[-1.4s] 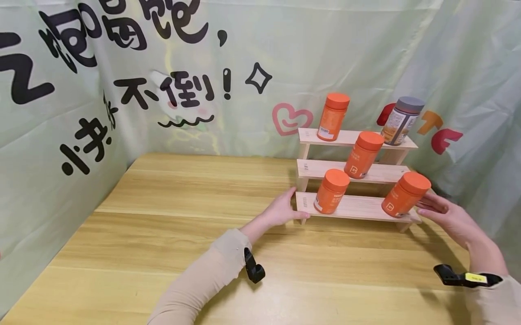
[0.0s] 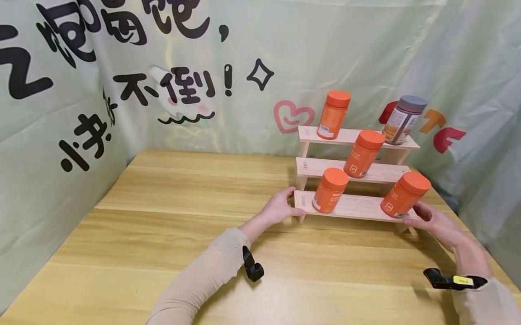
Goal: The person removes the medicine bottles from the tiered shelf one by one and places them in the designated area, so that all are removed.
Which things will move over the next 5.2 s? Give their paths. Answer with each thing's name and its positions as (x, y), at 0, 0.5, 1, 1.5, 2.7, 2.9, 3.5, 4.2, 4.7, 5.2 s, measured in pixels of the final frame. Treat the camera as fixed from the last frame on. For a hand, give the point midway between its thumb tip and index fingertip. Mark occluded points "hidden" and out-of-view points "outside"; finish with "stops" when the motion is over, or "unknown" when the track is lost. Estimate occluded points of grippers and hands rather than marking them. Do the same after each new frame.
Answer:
wooden three-tier shelf: (355, 177) (346, 178) (334, 179) (321, 178) (282, 178) (277, 178) (266, 176) stops
gray-capped medicine bottle: (404, 120) (394, 121) (381, 122) (367, 120) (324, 119) (319, 118) (307, 117) stops
orange medicine bottle: (333, 115) (324, 116) (311, 116) (297, 115) (256, 114) (250, 114) (239, 113) stops
orange medicine bottle: (364, 154) (354, 156) (340, 156) (326, 155) (284, 154) (279, 153) (266, 152) stops
orange medicine bottle: (330, 190) (320, 192) (306, 193) (292, 192) (248, 192) (242, 191) (230, 190) stops
orange medicine bottle: (405, 194) (396, 196) (382, 197) (368, 195) (324, 195) (319, 194) (306, 193) stops
left hand: (305, 200) (296, 201) (282, 202) (269, 201) (229, 202) (224, 202) (214, 200) stops
right hand: (412, 209) (406, 212) (394, 213) (381, 213) (340, 211) (334, 210) (323, 208) (336, 195) (349, 158) (337, 127)

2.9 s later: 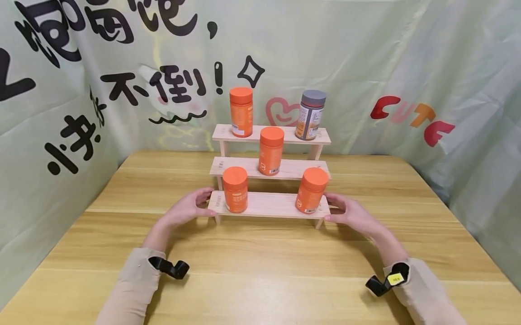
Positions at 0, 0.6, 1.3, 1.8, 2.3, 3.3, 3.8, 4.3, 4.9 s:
wooden three-tier shelf: (270, 175) (259, 174) stops
gray-capped medicine bottle: (310, 115) (298, 114) (297, 113) (297, 113) (297, 113) (297, 114) (298, 114) (316, 113) (352, 121)
orange medicine bottle: (242, 112) (230, 111) stops
orange medicine bottle: (271, 151) (259, 150) stops
orange medicine bottle: (235, 190) (224, 189) stops
orange medicine bottle: (312, 190) (299, 189) stops
left hand: (218, 201) (207, 200) stops
right hand: (328, 206) (317, 204) (330, 191) (341, 153) (328, 123) (303, 103) (304, 106) (322, 104) (358, 112)

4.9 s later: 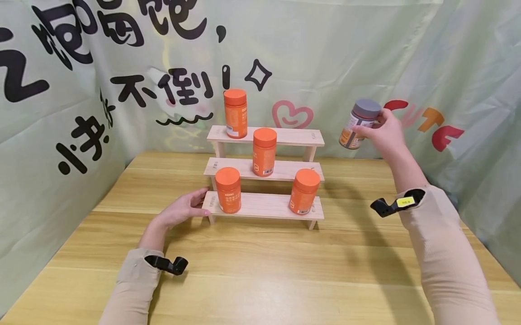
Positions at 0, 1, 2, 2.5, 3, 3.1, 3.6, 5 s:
gray-capped medicine bottle: (360, 125) (356, 166) (348, 172) stops
right hand: (366, 116) (364, 162) (357, 168) (363, 166) (373, 157) (374, 154) (378, 132) (288, 98)

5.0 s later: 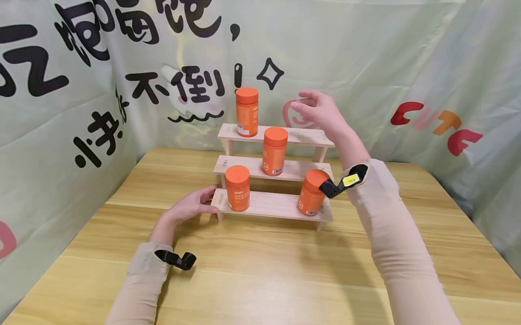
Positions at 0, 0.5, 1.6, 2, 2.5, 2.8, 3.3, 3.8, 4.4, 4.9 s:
orange medicine bottle: (247, 112) (247, 112) (247, 112) (247, 112) (248, 113) (252, 112) (272, 106) (302, 108) (336, 113) (365, 121)
right hand: (300, 97) (277, 93) (252, 96) (251, 99) (251, 100) (256, 99) (278, 93) (310, 94) (346, 99) (377, 108)

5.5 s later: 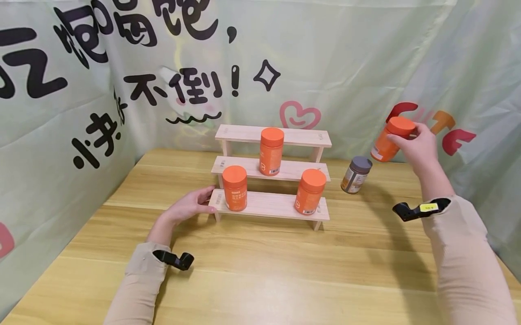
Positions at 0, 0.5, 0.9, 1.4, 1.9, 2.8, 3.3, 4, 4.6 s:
orange medicine bottle: (392, 139) (400, 160) (395, 170) (389, 178) stops
right hand: (404, 128) (414, 150) (409, 162) (401, 170) (399, 170) (407, 167) (412, 157) (383, 135) (334, 121)

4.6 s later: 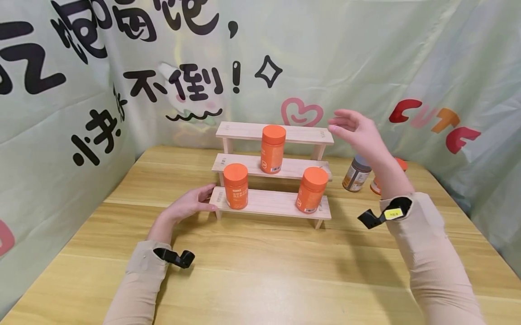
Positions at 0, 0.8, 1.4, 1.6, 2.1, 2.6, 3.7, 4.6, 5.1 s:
orange medicine bottle: (273, 149) (273, 149) (273, 150) (273, 150) (286, 149) (307, 148) (361, 154) (385, 177) (388, 188)
right hand: (336, 118) (283, 128) (276, 136) (277, 137) (291, 134) (314, 134) (372, 140) (399, 165) (401, 178)

